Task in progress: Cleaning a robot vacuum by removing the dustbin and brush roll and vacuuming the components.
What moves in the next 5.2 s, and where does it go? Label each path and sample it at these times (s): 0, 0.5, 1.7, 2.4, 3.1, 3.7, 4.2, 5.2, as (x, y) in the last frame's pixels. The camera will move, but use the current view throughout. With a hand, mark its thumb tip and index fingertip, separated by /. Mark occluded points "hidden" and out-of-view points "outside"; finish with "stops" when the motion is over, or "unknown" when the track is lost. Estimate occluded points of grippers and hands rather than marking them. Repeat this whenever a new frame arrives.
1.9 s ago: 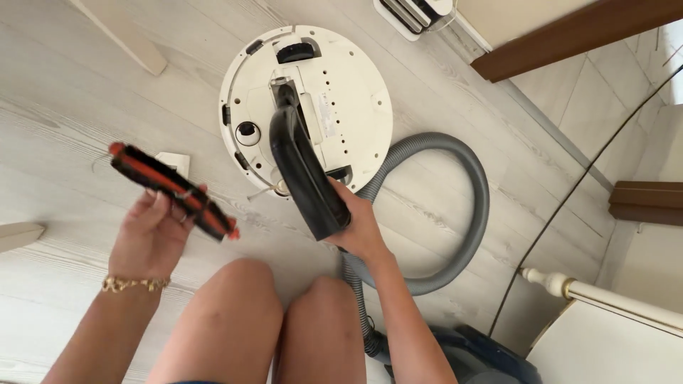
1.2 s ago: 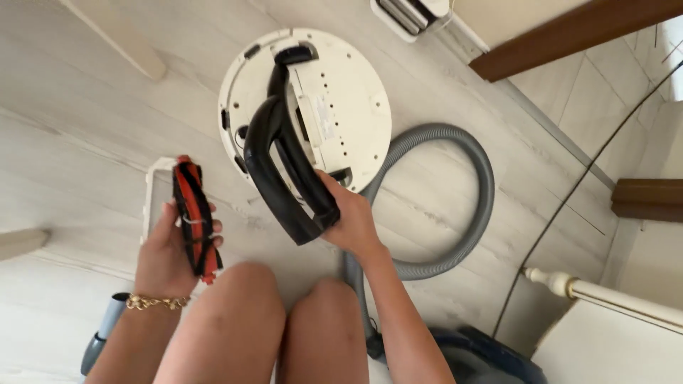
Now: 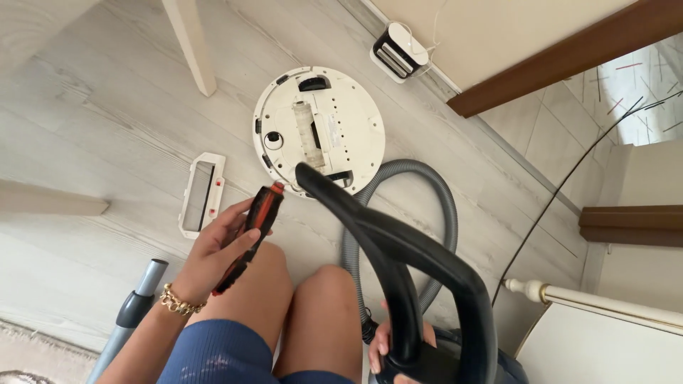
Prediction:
orange and black brush roll: (250, 237) (190, 311) (208, 299) (211, 310) (220, 303) (228, 300) stops
black vacuum handle nozzle with grey hose: (395, 261) (298, 332) outside stops
left hand: (254, 233)/(258, 199) (220, 266)/(245, 238) (238, 287)/(259, 266) (247, 297)/(257, 273) (243, 298)/(256, 276) (270, 296)/(264, 285) (269, 287)/(270, 284) (270, 287)/(273, 289)
right hand: (436, 352)/(382, 305) (369, 383)/(347, 365) (294, 284)/(287, 274) (273, 283)/(275, 277) (294, 273)/(290, 266) (278, 289)/(270, 277) (281, 289)/(276, 274) (286, 287)/(280, 272)

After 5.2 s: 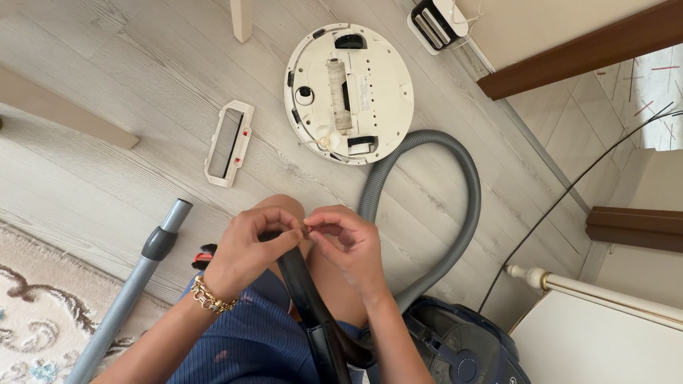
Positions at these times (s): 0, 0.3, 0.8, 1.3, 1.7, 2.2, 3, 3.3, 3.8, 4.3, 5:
orange and black brush roll: (254, 242) (253, 241) (254, 241) (253, 243) (252, 243) (238, 245) (216, 234) (209, 227) (232, 217) (269, 245) (296, 261)
black vacuum handle nozzle with grey hose: (317, 318) (317, 318) (317, 318) (317, 318) (317, 318) (317, 318) (317, 318) (317, 318) (317, 318) (335, 296) (346, 291)
left hand: (297, 234)/(299, 238) (295, 234)/(295, 238) (293, 235)/(291, 240) (291, 236)/(288, 241) (292, 236)/(289, 241) (283, 202)/(283, 225) (278, 191)/(267, 202) (286, 192)/(273, 200) (283, 181)/(278, 190) (283, 177)/(306, 193) (311, 189)/(333, 204)
right hand: (313, 236)/(310, 221) (311, 235)/(307, 220) (326, 231)/(323, 219) (358, 221)/(353, 212) (375, 215)/(373, 206) (354, 225)/(348, 221) (297, 227)/(296, 211) (294, 230)/(295, 216) (316, 218)/(297, 206) (303, 251)/(309, 208) (318, 216)/(326, 204)

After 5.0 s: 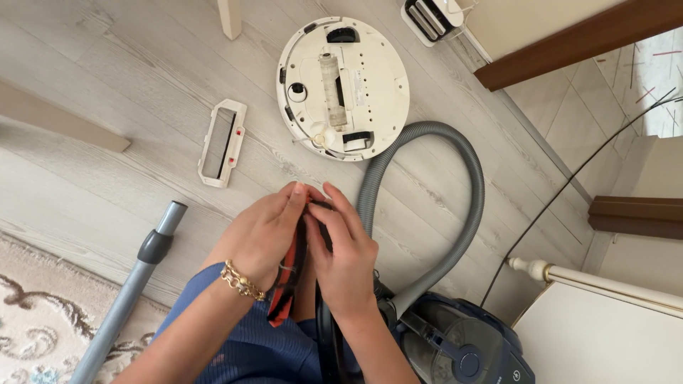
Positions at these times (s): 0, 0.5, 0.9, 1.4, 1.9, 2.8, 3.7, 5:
orange and black brush roll: (289, 262) (301, 270) (287, 239) (302, 251) (296, 229) (305, 263) (308, 239) (312, 241)
black vacuum handle nozzle with grey hose: (329, 293) (336, 294) (371, 234) stops
left hand: (302, 189)/(326, 203) (314, 201)/(326, 215) (299, 169)/(308, 182) (319, 182)/(327, 196) (308, 159)/(314, 170) (328, 186)/(333, 194) (330, 172)/(334, 184) (331, 181)/(331, 188)
right hand: (309, 216)/(315, 204) (318, 239)/(324, 234) (318, 252)/(317, 250) (322, 221)/(325, 214) (297, 268)/(304, 260) (303, 263)/(318, 266) (297, 276)/(315, 279) (327, 260)/(326, 262)

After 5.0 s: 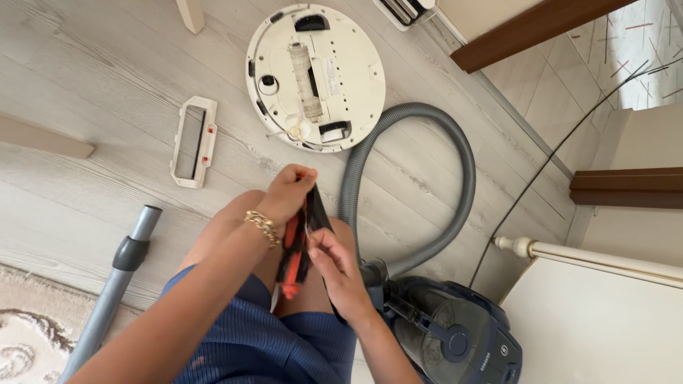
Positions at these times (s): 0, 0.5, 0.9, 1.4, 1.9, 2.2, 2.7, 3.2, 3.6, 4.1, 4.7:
orange and black brush roll: (297, 237) (271, 245) (266, 248) (224, 209) (252, 211) (254, 225) (259, 225) (269, 230) (277, 218) (287, 212) (293, 213)
left hand: (312, 176)/(313, 183) (284, 186)/(286, 190) (271, 172)/(266, 185) (202, 136)/(204, 148) (235, 121)/(238, 136) (242, 129)/(244, 143) (263, 133)/(258, 146) (285, 140)/(273, 151) (294, 135)/(272, 138) (295, 144)/(277, 147) (308, 176)/(302, 182)
right hand: (310, 255)/(309, 257) (285, 258)/(288, 255) (281, 258)/(285, 257) (288, 278)/(301, 278) (279, 254)/(273, 221) (277, 257)/(265, 229) (273, 259)/(274, 244) (286, 263)/(288, 257) (281, 256)/(290, 236) (292, 239)/(293, 233) (303, 234)/(296, 234)

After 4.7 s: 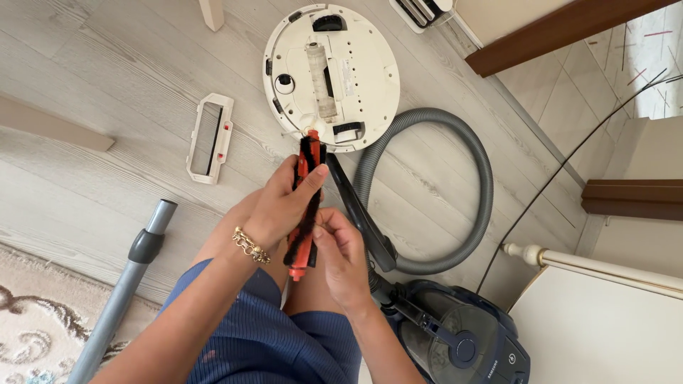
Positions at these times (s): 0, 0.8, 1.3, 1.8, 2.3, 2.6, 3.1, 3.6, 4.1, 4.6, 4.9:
orange and black brush roll: (306, 206) (311, 197) (299, 201) (294, 199) (293, 186) (292, 189) (299, 204) (273, 169) (300, 180) (266, 137) (287, 177)
left hand: (323, 169)/(316, 175) (334, 179)/(303, 159) (321, 170)/(302, 163) (304, 171)/(291, 157) (317, 157)/(302, 152) (311, 154)/(297, 145) (314, 171)/(304, 164) (290, 142)/(278, 133) (321, 150)/(311, 144) (264, 95)/(255, 100) (289, 133)/(294, 139)
right hand: (317, 226)/(310, 227) (329, 233)/(331, 220) (310, 231)/(311, 225) (305, 252)/(298, 258) (297, 226)/(306, 206) (303, 219)/(306, 214) (308, 224)/(303, 227) (320, 261)/(311, 268) (354, 205)/(341, 208) (353, 232)/(345, 230) (318, 223)/(319, 197)

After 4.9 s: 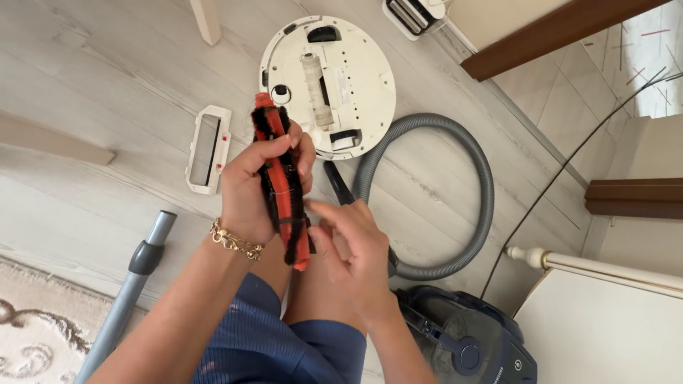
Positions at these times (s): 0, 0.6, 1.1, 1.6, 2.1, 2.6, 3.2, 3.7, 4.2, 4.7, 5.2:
orange and black brush roll: (282, 181) (256, 182) (258, 195) (267, 194) (281, 220) (290, 233) (300, 228) (313, 221) (310, 210) (288, 209) (299, 224)
left hand: (283, 137)/(289, 143) (259, 150)/(260, 150) (260, 167)/(259, 169) (268, 166)/(268, 167) (299, 183)/(291, 180) (310, 194)/(304, 190) (309, 173)/(309, 179) (309, 180)/(331, 207) (304, 178)/(316, 187) (286, 175)/(302, 189) (295, 183)/(312, 203)
right hand: (315, 227)/(315, 201) (353, 169)/(350, 170) (346, 175)/(346, 163) (311, 210)/(309, 197) (294, 249)/(295, 241) (301, 256)/(299, 256) (309, 258)/(313, 247) (322, 246)/(326, 250) (318, 226)/(325, 219) (346, 229)/(346, 233) (316, 217)/(316, 208)

